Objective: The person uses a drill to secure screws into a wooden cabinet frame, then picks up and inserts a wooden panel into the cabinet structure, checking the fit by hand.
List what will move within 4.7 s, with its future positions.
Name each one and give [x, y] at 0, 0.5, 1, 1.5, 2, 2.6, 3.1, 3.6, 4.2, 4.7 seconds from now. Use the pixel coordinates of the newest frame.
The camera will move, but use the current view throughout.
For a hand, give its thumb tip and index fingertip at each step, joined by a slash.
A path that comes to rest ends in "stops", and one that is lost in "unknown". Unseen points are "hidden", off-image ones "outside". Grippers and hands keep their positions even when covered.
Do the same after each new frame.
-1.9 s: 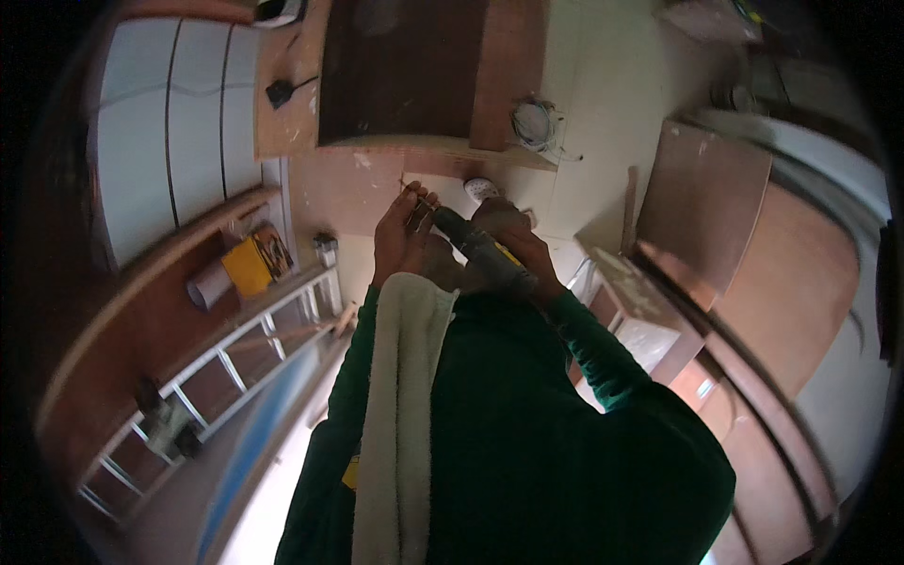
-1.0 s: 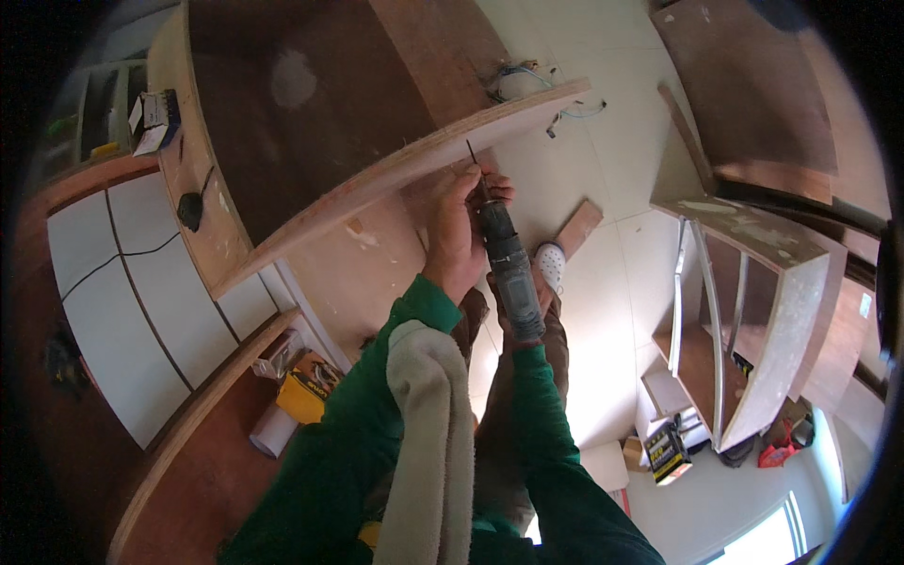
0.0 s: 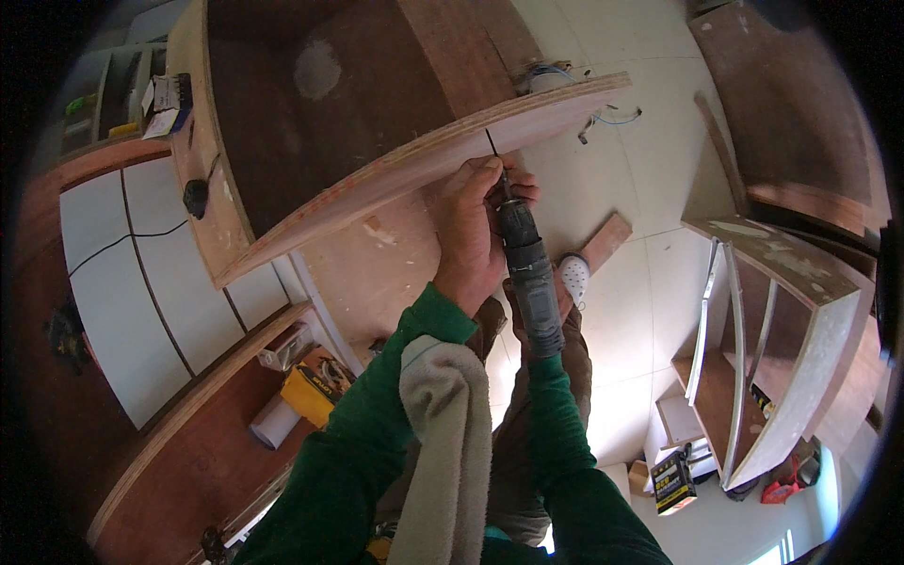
left hand: [493, 163]/[510, 165] [494, 164]/[511, 164] [485, 152]/[509, 159] [496, 153]/[512, 165] [496, 149]/[512, 164] [453, 71]/[457, 81] [471, 81]/[472, 89] [483, 86]/[479, 88] [490, 94]/[480, 89] [491, 90]/[484, 89]
right hand: [515, 282]/[524, 271] [508, 283]/[527, 267] [502, 286]/[520, 275] [508, 284]/[520, 272] [504, 282]/[522, 271] [506, 273]/[528, 260] [526, 280]/[526, 265] [538, 286]/[533, 276] [532, 288]/[530, 284] [516, 294]/[539, 263]

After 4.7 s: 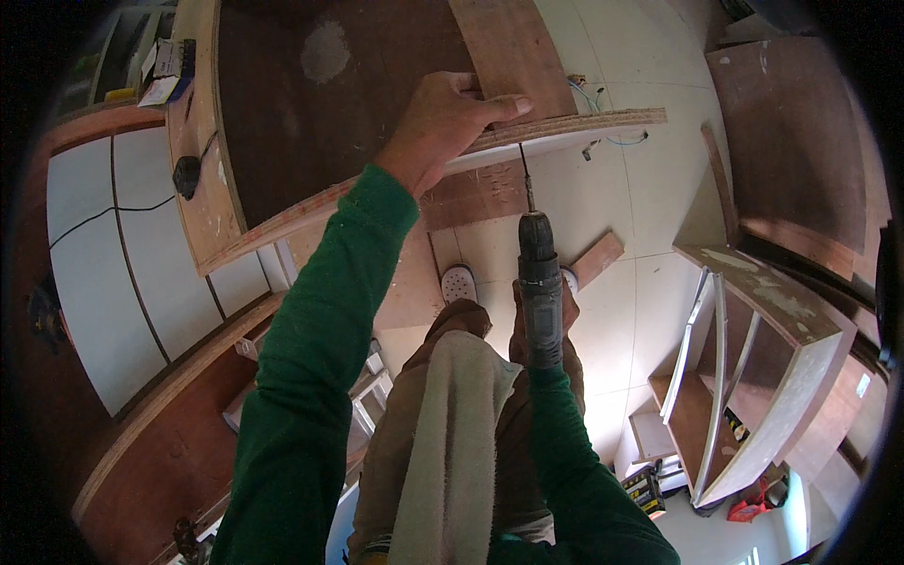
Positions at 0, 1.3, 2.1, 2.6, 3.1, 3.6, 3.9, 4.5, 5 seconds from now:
gray and yellow cordless drill: [540, 288] [540, 282] [535, 268] [531, 264] [537, 256] [634, 354] [671, 406] [635, 406] [643, 369]
left hand: [528, 105]/[516, 101] [533, 110]/[521, 98] [522, 109]/[512, 98] [522, 110]/[511, 98] [529, 128]/[512, 103] [525, 123]/[470, 62] [513, 128]/[556, 107] [514, 157]/[562, 132] [222, 33]/[220, 23]
right hand: [513, 308]/[538, 280] [523, 282]/[544, 271] [524, 271]/[544, 256] [526, 265]/[542, 250] [539, 259]/[553, 234] [635, 368]/[643, 353] [662, 419]/[671, 412] [617, 416]/[625, 416] [621, 382]/[628, 386]

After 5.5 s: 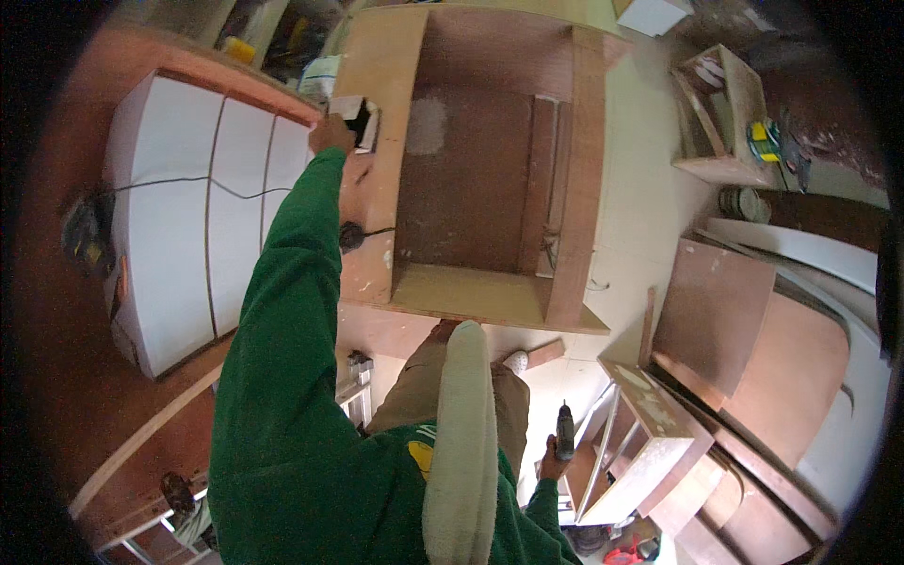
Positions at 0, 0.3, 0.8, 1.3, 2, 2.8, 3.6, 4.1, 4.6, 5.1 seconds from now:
gray and yellow cordless drill: [565, 432] [564, 439] [555, 434] [547, 417] [529, 392] [525, 370] [530, 375] stops
left hand: [349, 133]/[339, 126] [353, 138]/[333, 131] [322, 121]/[310, 125] [521, 314]/[522, 310] [562, 355]/[561, 358] [566, 343]/[565, 342] stops
right hand: [551, 438]/[559, 438] [549, 444]/[558, 446] [544, 436]/[550, 439] [529, 422]/[532, 417] [514, 393]/[527, 389] [512, 370]/[525, 365] [518, 374]/[528, 371] stops

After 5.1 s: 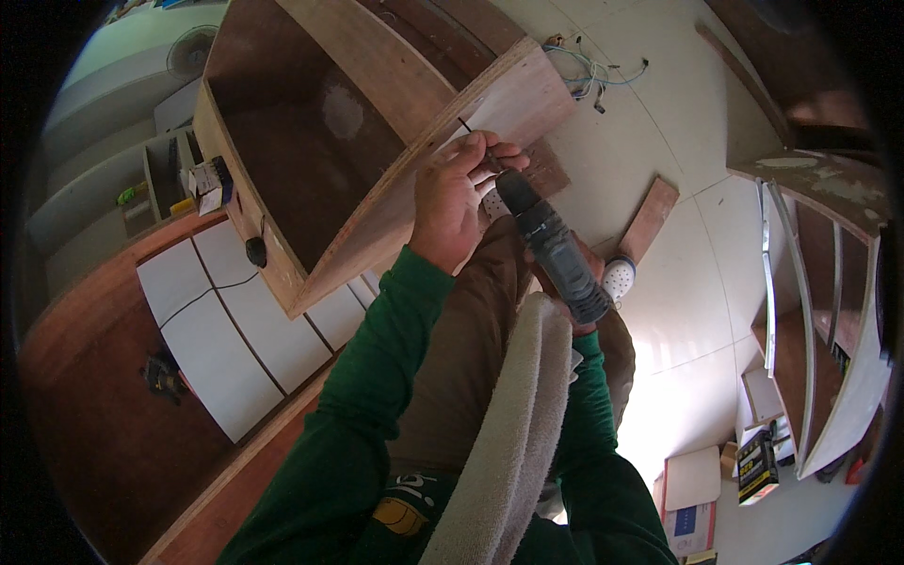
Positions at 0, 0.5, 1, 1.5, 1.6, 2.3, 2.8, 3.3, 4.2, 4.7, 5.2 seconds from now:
gray and yellow cordless drill: [554, 246] [546, 243] [543, 244] [540, 237] [540, 236] [531, 223] [535, 218] [649, 293] [673, 401] [803, 227] hidden
left hand: [477, 134]/[494, 140] [471, 144]/[485, 153] [444, 111]/[443, 73] [448, 120]/[444, 77] [447, 120]/[443, 75] [449, 121]/[446, 75] [456, 123]/[457, 84] [280, 156]/[274, 140] [224, 192]/[226, 194] [264, 186]/[268, 174] outside
right hand: [526, 259]/[543, 250] [526, 256]/[539, 247] [532, 253]/[549, 239] [533, 245]/[546, 232] [533, 241]/[546, 229] [531, 233]/[544, 222] [540, 231]/[547, 201] [634, 312]/[650, 304] [641, 410]/[663, 410] [767, 245]/[778, 257] unknown

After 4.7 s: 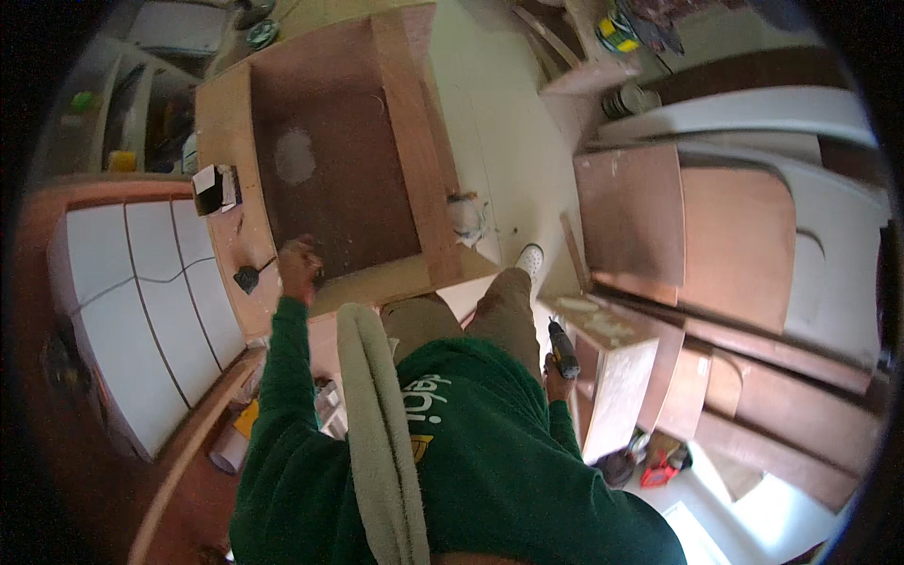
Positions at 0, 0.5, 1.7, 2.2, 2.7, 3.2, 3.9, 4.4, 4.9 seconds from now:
gray and yellow cordless drill: [562, 350] [637, 240] outside outside outside outside stops
black screw: hidden [547, 226] [450, 6] outside outside [391, 12] stops
left hand: [311, 250]/[315, 242] [540, 231]/[546, 223] [455, 3]/[459, 0] outside outside [391, 7]/[387, 10] stops
right hand: [548, 354]/[551, 357] [631, 257]/[629, 250] [537, 5]/[539, 9] outside outside outside stops

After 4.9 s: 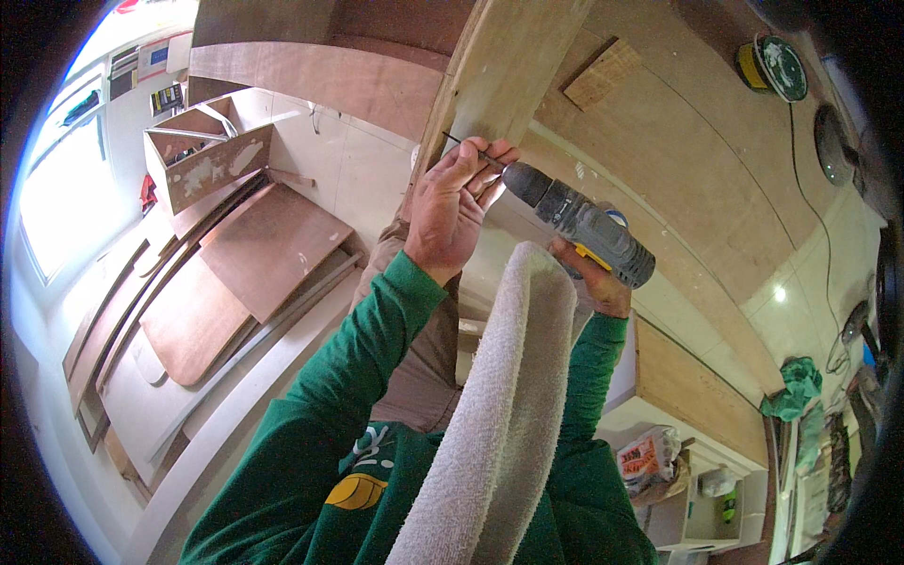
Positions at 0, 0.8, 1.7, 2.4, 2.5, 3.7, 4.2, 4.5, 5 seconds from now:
gray and yellow cordless drill: [582, 226] [575, 223] [577, 227] [574, 233] [574, 234] [572, 226] [561, 203] [571, 201] [595, 272]
left hand: [465, 142]/[481, 144] [464, 149]/[483, 147] [418, 140]/[431, 59] [421, 142]/[430, 62] [421, 143]/[431, 64] [430, 142]/[440, 63] [429, 147]/[437, 60] [432, 143]/[453, 71] [464, 118]/[467, 52]
right hand: [553, 245]/[568, 234] [545, 241]/[562, 230] [549, 244]/[562, 221] [559, 243]/[566, 231] [558, 244]/[565, 232] [567, 220]/[566, 199] [577, 187]/[569, 170] [600, 176]/[578, 154] [593, 298]/[610, 274]

